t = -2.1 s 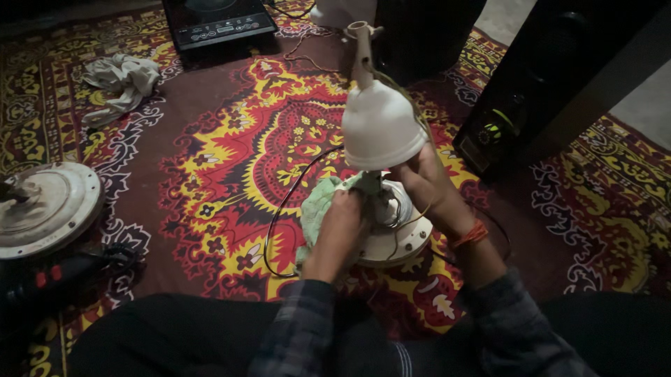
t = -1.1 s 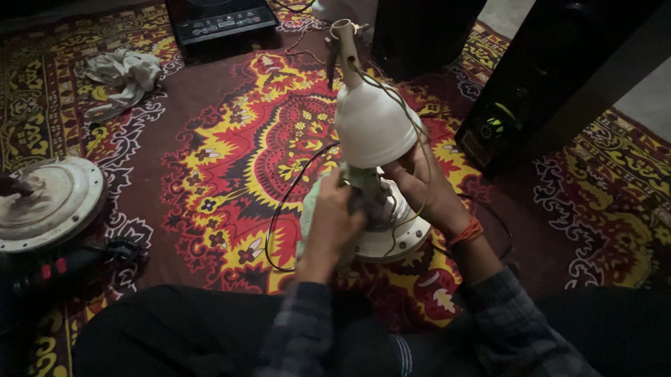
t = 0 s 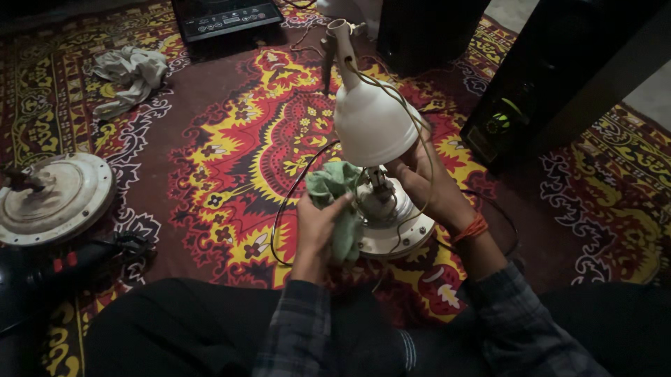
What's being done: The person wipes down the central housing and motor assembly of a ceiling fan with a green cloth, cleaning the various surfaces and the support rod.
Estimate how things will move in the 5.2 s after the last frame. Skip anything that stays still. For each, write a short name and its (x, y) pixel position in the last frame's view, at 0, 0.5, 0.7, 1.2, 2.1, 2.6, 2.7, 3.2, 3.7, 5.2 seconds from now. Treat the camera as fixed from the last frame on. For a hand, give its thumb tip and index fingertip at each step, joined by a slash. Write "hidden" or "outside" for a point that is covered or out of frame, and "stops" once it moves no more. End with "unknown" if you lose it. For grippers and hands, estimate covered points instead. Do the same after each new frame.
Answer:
white ceiling fan motor with rod and canopy: (377, 147) (379, 148) (377, 151) (378, 150) (379, 158) (389, 143) (395, 143) (426, 160) (427, 159) (431, 175)
green cloth: (338, 201) (337, 202) (342, 204) (345, 204) (327, 204) (330, 204) (332, 202) (347, 209) (341, 204) (352, 213)
left hand: (349, 195)/(340, 181) (355, 203)/(351, 195) (350, 200)/(347, 187) (339, 183)/(332, 176) (357, 211)/(353, 191) (369, 210)/(365, 191) (362, 205)/(358, 188) (336, 193)/(330, 180) (370, 215)/(369, 201) (377, 201)/(374, 185)
right hand: (390, 161)/(396, 116) (388, 162)/(393, 116) (381, 171)/(387, 119) (385, 167)/(393, 117) (386, 167)/(383, 153) (402, 145)/(391, 152) (405, 145)/(393, 151) (429, 158)/(423, 149) (420, 169)/(421, 148) (415, 153)/(412, 136)

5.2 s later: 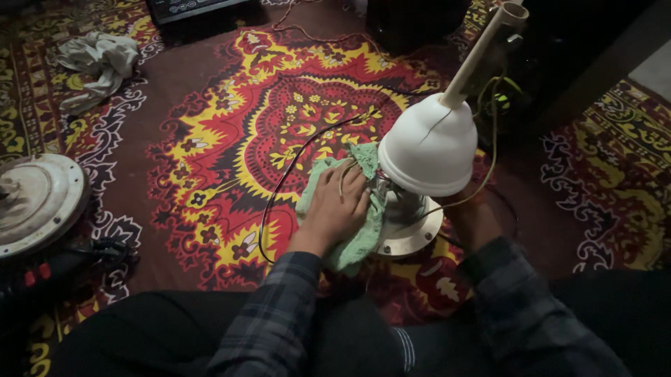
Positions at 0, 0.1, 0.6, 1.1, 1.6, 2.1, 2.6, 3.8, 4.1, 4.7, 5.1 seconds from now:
white ceiling fan motor with rod and canopy: (425, 162) (424, 164) (397, 156) (386, 151) (386, 144) (380, 145) (372, 123) (381, 132) (384, 128) (397, 127) (394, 131)
green cloth: (342, 207) (343, 209) (340, 210) (338, 211) (338, 208) (334, 212) (336, 209) (353, 215) (353, 216) stops
left hand: (368, 193)/(364, 176) (368, 195)/(363, 177) (362, 192)/(357, 185) (358, 191)/(354, 185) (357, 194)/(354, 188) (356, 192)/(353, 176) (359, 192)/(358, 181) (367, 194)/(360, 187) (368, 193)/(361, 183) (385, 210)/(370, 205) (388, 212)/(368, 201)
right hand: (407, 139)/(403, 120) (403, 140)/(400, 121) (381, 173)/(381, 153) (385, 165)/(387, 142) (411, 184)/(397, 148) (364, 162)/(399, 105) (360, 123)/(392, 75) (427, 104)/(393, 103) (435, 101)/(393, 93) (440, 101)/(405, 112) (440, 104)/(398, 111)

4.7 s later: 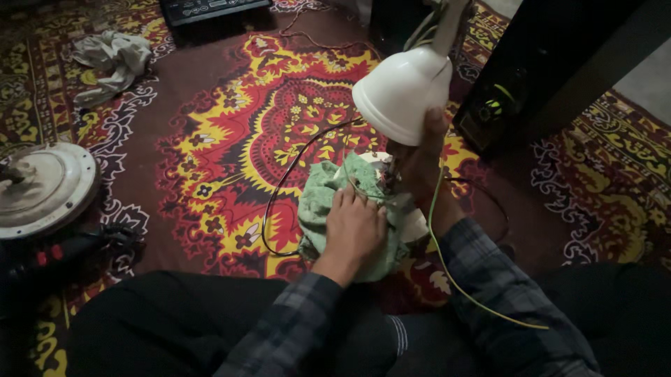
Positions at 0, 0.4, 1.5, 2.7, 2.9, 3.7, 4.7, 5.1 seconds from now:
white ceiling fan motor with rod and canopy: (398, 131) (396, 134) (407, 135) (398, 137) (407, 137) (405, 134) (413, 134) (416, 134)
green cloth: (351, 216) (349, 217) (364, 213) (364, 219) (364, 216) (368, 217) (358, 226) (355, 224)
left hand: (384, 210)/(371, 205) (387, 211)/(368, 202) (387, 210)/(364, 195) (399, 214)/(368, 202) (391, 213)/(363, 201) (377, 201)/(361, 196) (351, 236)/(357, 219) (343, 225)/(350, 210)
right hand: (438, 108)/(406, 118) (438, 111)/(400, 117) (452, 116)/(406, 116) (449, 98)/(412, 88) (455, 96)/(418, 86) (452, 107)/(413, 101) (476, 115)/(424, 117) (476, 111)/(421, 127)

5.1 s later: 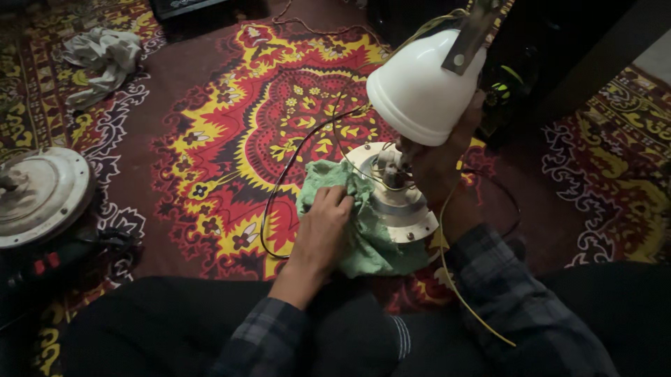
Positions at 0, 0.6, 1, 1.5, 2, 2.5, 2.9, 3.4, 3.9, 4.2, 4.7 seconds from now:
white ceiling fan motor with rod and canopy: (417, 124) (417, 125) (420, 130) (432, 135) (425, 145) (405, 169) (406, 168) (403, 168) (409, 171) (411, 174) (409, 177)
green cloth: (354, 220) (355, 222) (354, 223) (356, 226) (359, 225) (360, 226) (360, 224) (358, 225) (304, 199) (319, 196) (330, 196)
left hand: (342, 221)/(349, 206) (344, 220)/(353, 201) (345, 215)/(351, 202) (344, 215)/(354, 203) (357, 215)/(352, 203) (366, 218)/(353, 205) (385, 231)/(354, 190) (344, 215)/(346, 189) (258, 156)/(265, 131) (299, 171)/(300, 143) (351, 220)/(351, 189)
right hand: (484, 96)/(423, 115) (486, 100)/(422, 108) (468, 123)/(441, 97) (466, 142)/(483, 107) (462, 159)/(469, 108) (445, 186)/(433, 144) (403, 217)/(431, 135) (399, 214)/(432, 138) (403, 215)/(424, 146) (410, 215)/(423, 146) (416, 179)/(451, 107)

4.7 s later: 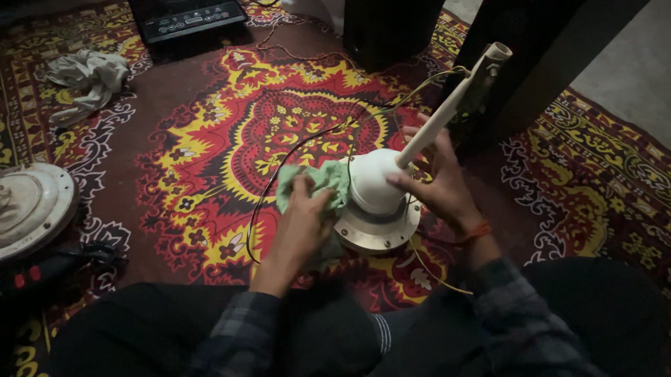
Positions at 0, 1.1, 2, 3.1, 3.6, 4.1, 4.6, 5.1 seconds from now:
green cloth: (315, 199) (305, 209) (307, 214) (310, 220) (307, 216) (312, 221) (321, 241) (319, 230)
left hand: (334, 220)/(334, 192) (342, 220)/(340, 204) (332, 213)/(334, 197) (361, 233)/(353, 222) (339, 217)/(334, 200) (350, 235)/(349, 208) (330, 247)/(340, 225) (341, 223)/(338, 204)
right hand: (389, 180)/(416, 119) (405, 129)/(402, 139) (403, 118)/(402, 150) (403, 120)/(403, 147) (396, 126)/(400, 147) (402, 119)/(406, 145) (403, 121)/(410, 150) (397, 129)/(403, 149)

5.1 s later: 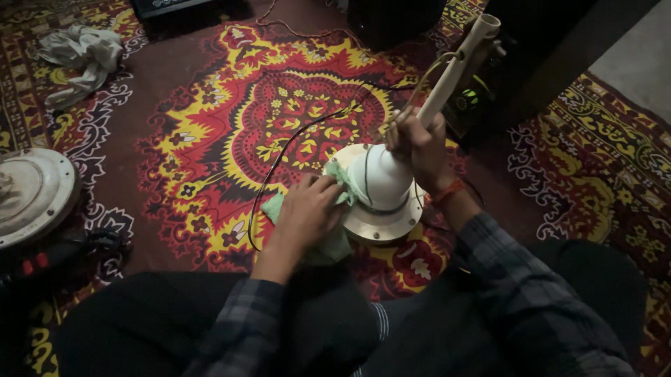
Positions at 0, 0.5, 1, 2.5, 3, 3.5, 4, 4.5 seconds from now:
green cloth: (320, 215) (315, 218) (317, 216) (317, 217) (313, 218) (307, 220) (312, 226) (321, 227)
left hand: (342, 208)/(340, 189) (312, 196)/(323, 181) (341, 207)/(338, 188) (336, 196)/(330, 185) (344, 207)/(338, 195) (349, 231)/(352, 220) (358, 238)/(362, 227) (366, 238)/(371, 222)
right hand: (400, 112)/(406, 133) (370, 140)/(382, 155) (398, 107)/(408, 137) (384, 116)/(393, 143) (404, 96)/(405, 132) (402, 99)/(407, 132) (404, 100)/(423, 96) (434, 102)/(414, 94)

